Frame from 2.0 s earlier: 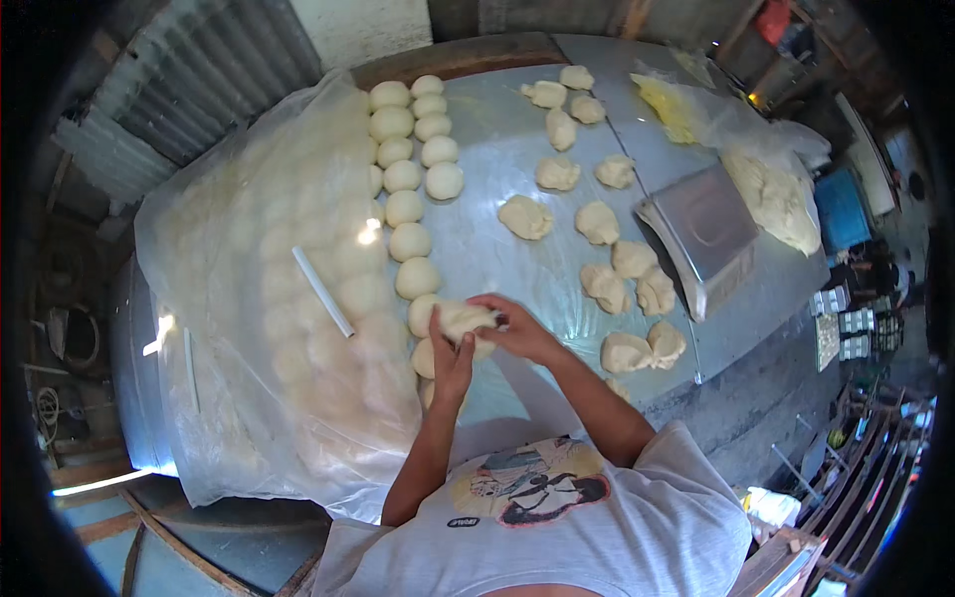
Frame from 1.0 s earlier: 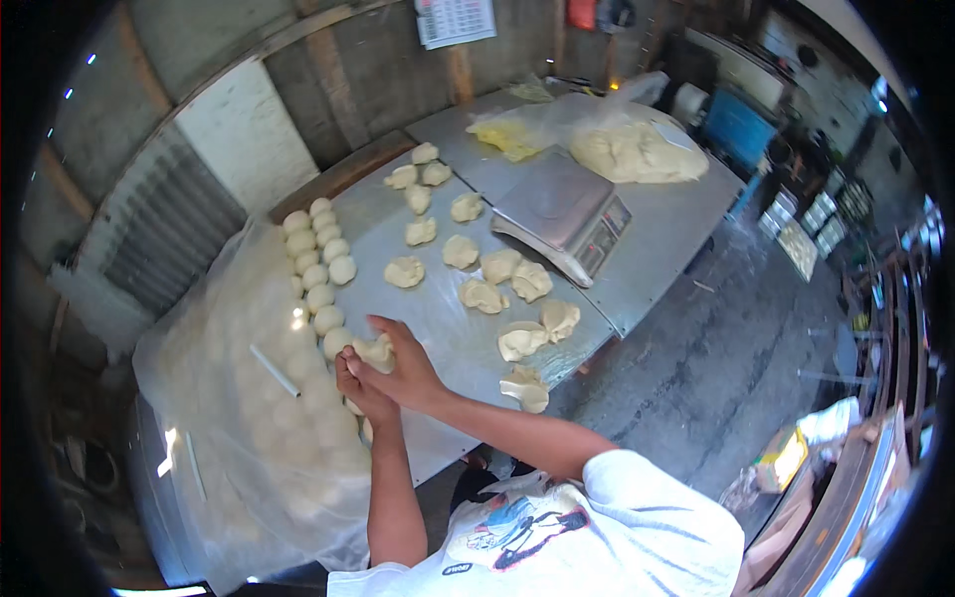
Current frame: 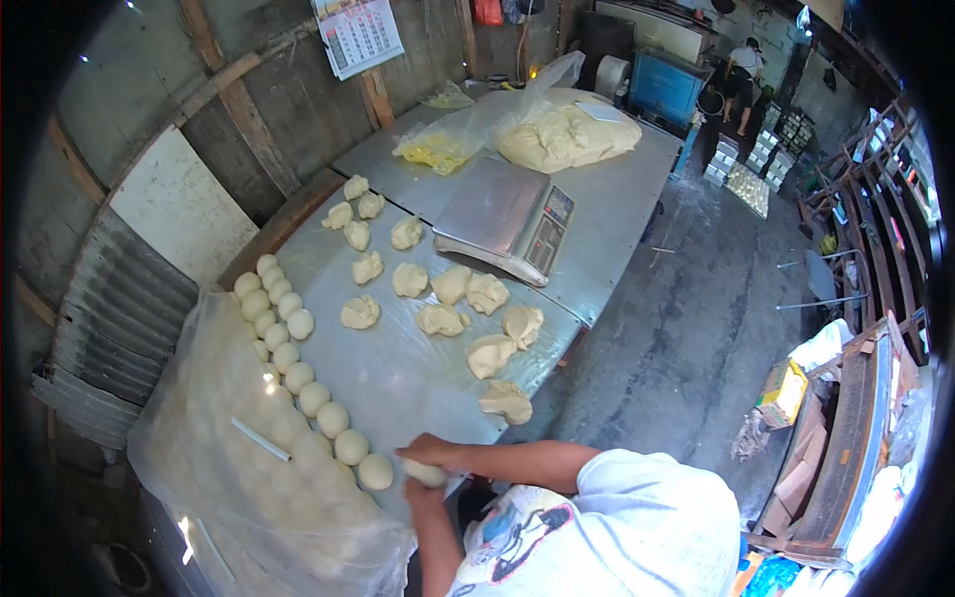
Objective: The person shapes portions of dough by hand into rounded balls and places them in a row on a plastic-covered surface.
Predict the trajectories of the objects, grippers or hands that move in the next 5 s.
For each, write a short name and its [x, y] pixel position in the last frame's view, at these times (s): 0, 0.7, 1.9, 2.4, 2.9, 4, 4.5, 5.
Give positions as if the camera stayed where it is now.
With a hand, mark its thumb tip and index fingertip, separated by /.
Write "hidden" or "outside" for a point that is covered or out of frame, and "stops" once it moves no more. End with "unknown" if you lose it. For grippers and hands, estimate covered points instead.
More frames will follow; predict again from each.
dough portion: [425, 472] [404, 482] [211, 316] [296, 357] stops
dough portion: [360, 312] [360, 312] [360, 312] [360, 312] [345, 421] [388, 402] [342, 407] [324, 405]
left hand: [389, 460]/[397, 450] [385, 491]/[366, 464] [243, 477]/[252, 461] [269, 470]/[276, 465] [336, 413]/[327, 403] [332, 441]/[342, 419] [320, 426]/[326, 412] [303, 423]/[313, 415]
right hand: [396, 447]/[408, 447] [355, 450]/[351, 469] [227, 342]/[211, 294] [311, 363]/[301, 344] [342, 412]/[325, 386] [373, 413]/[381, 398] [324, 418]/[331, 403] [296, 417]/[308, 403]

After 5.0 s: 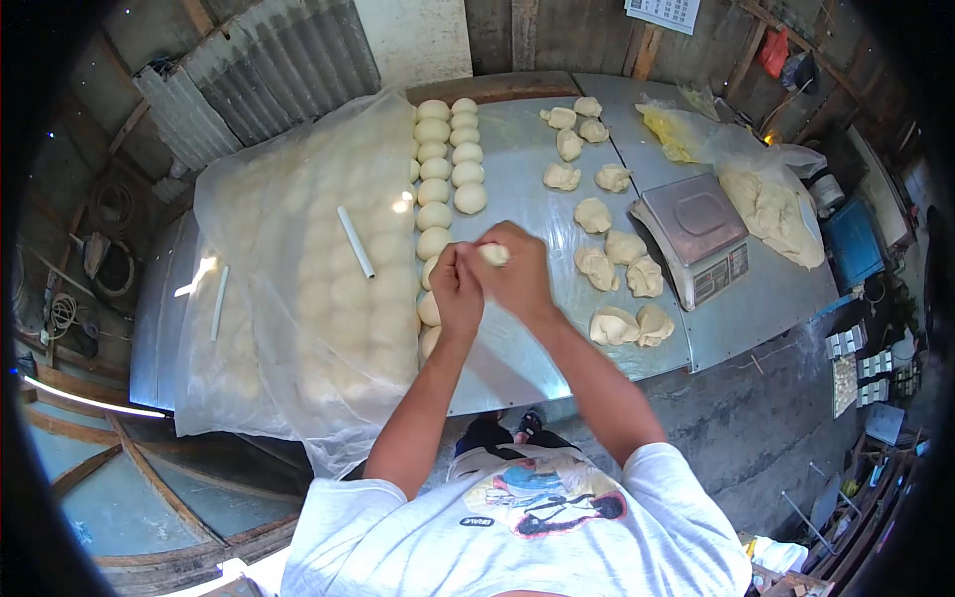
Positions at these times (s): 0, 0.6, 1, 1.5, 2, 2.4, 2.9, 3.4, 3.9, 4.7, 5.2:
dough portion: [491, 255] [498, 298] [506, 410] [496, 159] [473, 223] stops
dough portion: [561, 176] [561, 176] [561, 176] [561, 176] [561, 176] [572, 181] [481, 267] [496, 383] [507, 364] [474, 287] [511, 380]
left hand: [460, 254]/[473, 255] [476, 276]/[482, 259] [479, 372]/[531, 317] [368, 215]/[389, 188] [442, 248]/[444, 248] [495, 244]/[488, 213] [479, 260]/[478, 264] [473, 360]/[482, 361] [472, 367]/[485, 364] [462, 279]/[464, 271] [495, 379]/[501, 357]
right hand: [470, 245]/[488, 243] [536, 235]/[501, 233] [495, 407]/[465, 351] [484, 179]/[510, 130] [483, 246]/[482, 222] [576, 171]/[594, 163] [491, 269]/[494, 250] [486, 351]/[493, 361] [499, 349]/[512, 356] [495, 270]/[499, 281] [508, 333]/[487, 337]

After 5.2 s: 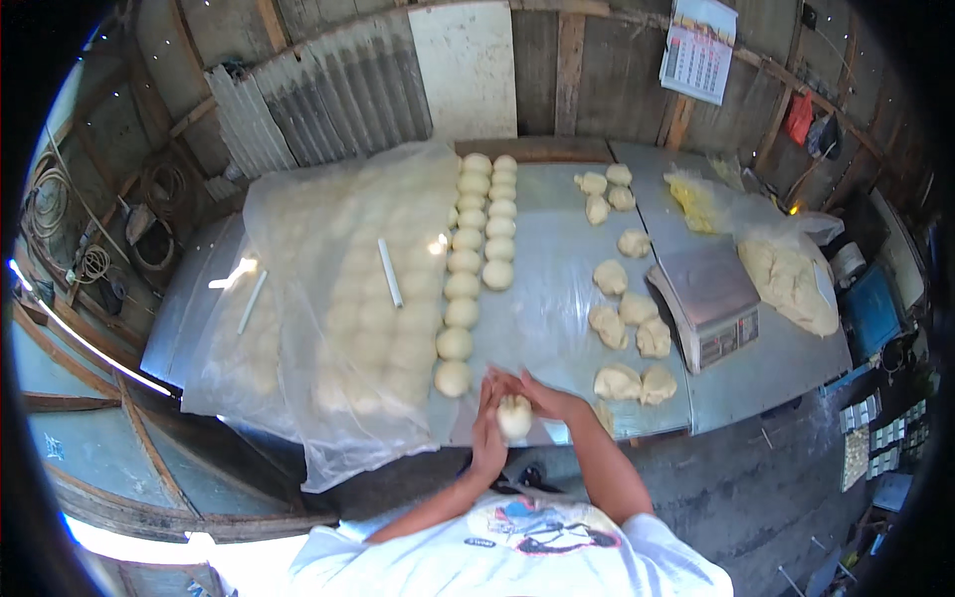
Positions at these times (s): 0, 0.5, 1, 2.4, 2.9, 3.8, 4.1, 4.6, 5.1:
dough portion: [513, 416] [527, 385] [497, 287] stops
dough portion: [607, 327] [607, 327] [607, 327] [528, 329] [504, 416] [510, 307] [495, 405] [528, 409] [525, 363]
left hand: [497, 409]/[507, 392] [503, 369]/[495, 326] [451, 267]/[486, 250] [526, 327]/[523, 325] [494, 400]/[502, 398] [500, 316]/[503, 310] [478, 392]/[486, 395] [478, 411]/[480, 400] [508, 321]/[482, 288]
right hand: [516, 371]/[497, 376] [556, 338]/[543, 368] [523, 277]/[516, 263] [527, 328]/[541, 315] [506, 391]/[515, 397] [505, 301]/[518, 305] [501, 376]/[501, 390] [523, 382]/[534, 379] [560, 319]/[540, 342]

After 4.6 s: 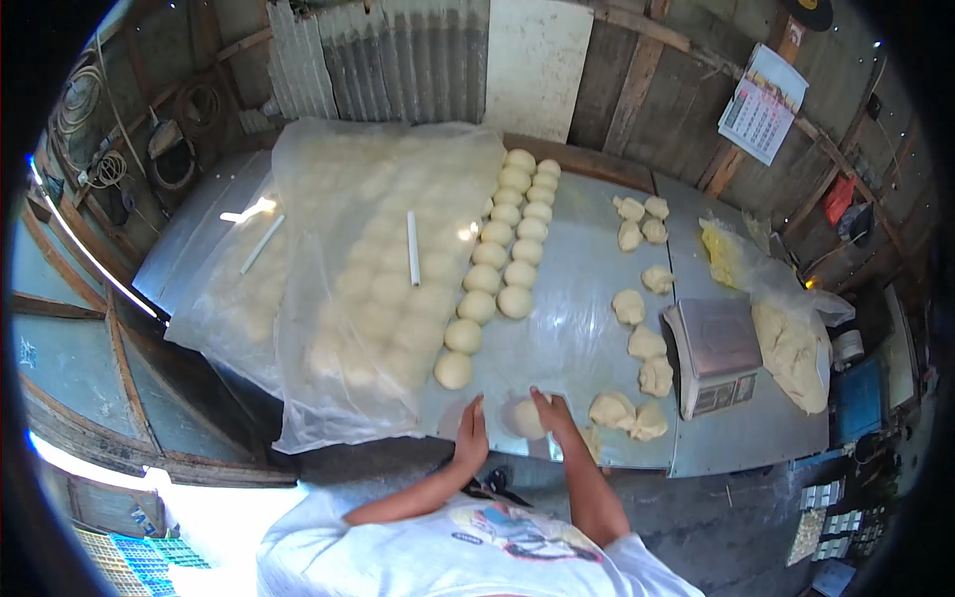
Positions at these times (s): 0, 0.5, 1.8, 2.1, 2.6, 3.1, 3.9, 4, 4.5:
dough portion: [528, 418] [556, 379] [519, 321] stops
dough portion: [589, 443] hidden [587, 434] [578, 437] [568, 365] [540, 330] [568, 395] [579, 408] [593, 359]
left hand: [479, 408]/[481, 397] [545, 331]/[523, 291] [522, 362]/[526, 329] [551, 429]/[553, 402] [514, 335]/[535, 340] [519, 329]/[533, 328] [506, 352]/[519, 352] [498, 378]/[507, 381] [524, 339]/[535, 333]
right hand: [527, 389]/[536, 388] [593, 341]/[565, 359] [583, 445]/[601, 427] [574, 445]/[594, 433] [570, 352]/[582, 352] [552, 315]/[555, 325] [549, 376]/[563, 375] [540, 386]/[552, 391] [579, 355]/[591, 361]

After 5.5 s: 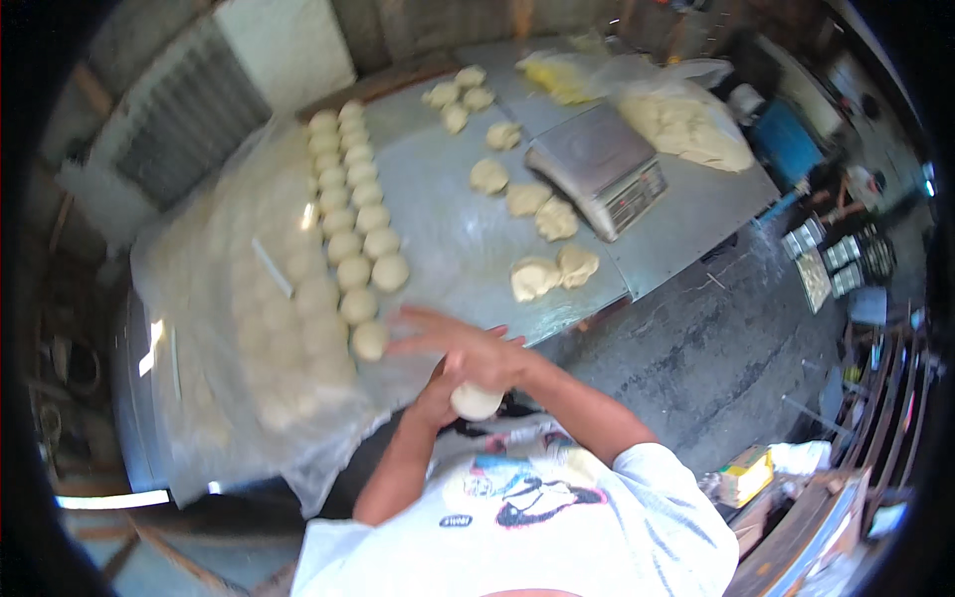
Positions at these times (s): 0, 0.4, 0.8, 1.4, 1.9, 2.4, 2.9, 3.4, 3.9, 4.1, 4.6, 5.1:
dough portion: [476, 398] [423, 252] [410, 304] stops
dough portion: [534, 278] [534, 278] [534, 278] [534, 278] [534, 278] [534, 278] [534, 278] [524, 291] [491, 261] [506, 339] [521, 312] [529, 260]
left hand: [455, 344]/[492, 330] [307, 311]/[333, 262] [367, 326]/[368, 322] [299, 321]/[282, 314] [302, 327]/[283, 323] [303, 327]/[284, 326] [439, 321]/[434, 298] [505, 328]/[505, 331] [455, 289]/[459, 283] [480, 334]/[493, 335] [473, 322]/[476, 316] [459, 289]/[461, 280]
right hand: [450, 333]/[420, 324] [422, 268]/[420, 218] [441, 351]/[425, 315] [390, 235]/[383, 210] [375, 171]/[378, 155] [382, 158]/[384, 143] [546, 256]/[542, 254] [514, 293]/[527, 287] [490, 247]/[499, 253] [497, 311]/[507, 321] [509, 302]/[526, 298] [515, 268]/[523, 263]

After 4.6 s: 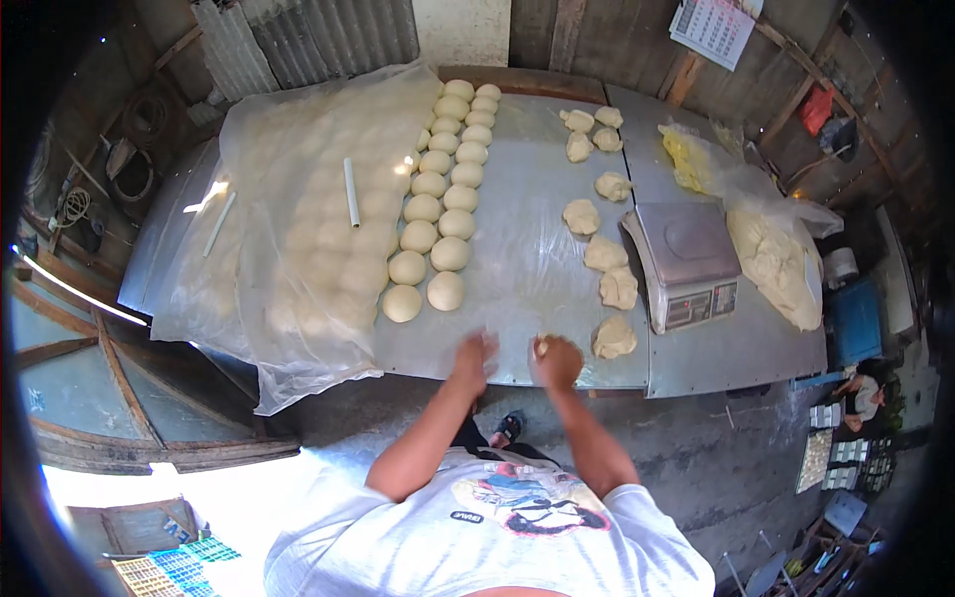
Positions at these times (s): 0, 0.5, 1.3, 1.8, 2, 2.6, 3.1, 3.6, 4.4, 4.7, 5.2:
dough portion: [542, 349] [572, 308] [509, 374] [549, 331] [532, 352] [521, 23] [516, 92] [520, 99] stops
dough portion: [577, 121] [577, 121] [577, 121] [577, 121] [577, 121] [577, 121] [577, 121] [583, 126] [553, 273] [515, 337] [538, 340]
left hand: [496, 335]/[502, 332] [499, 300]/[506, 294] [490, 367]/[495, 349] [501, 313]/[525, 280] [525, 326]/[548, 321] [377, 214]/[372, 210] [324, 269]/[318, 272] [335, 252]/[326, 254] [512, 300]/[493, 281] [507, 321]/[499, 319] [486, 329]/[489, 330]
right hand: [537, 335]/[552, 339] [556, 309]/[566, 308] [524, 343]/[517, 347] [556, 306]/[550, 316] [517, 316]/[495, 288] [533, 45]/[558, 25] [517, 115]/[527, 100] [587, 130]/[584, 118] [548, 251]/[557, 265] [528, 305]/[523, 317] [530, 329]/[543, 339]

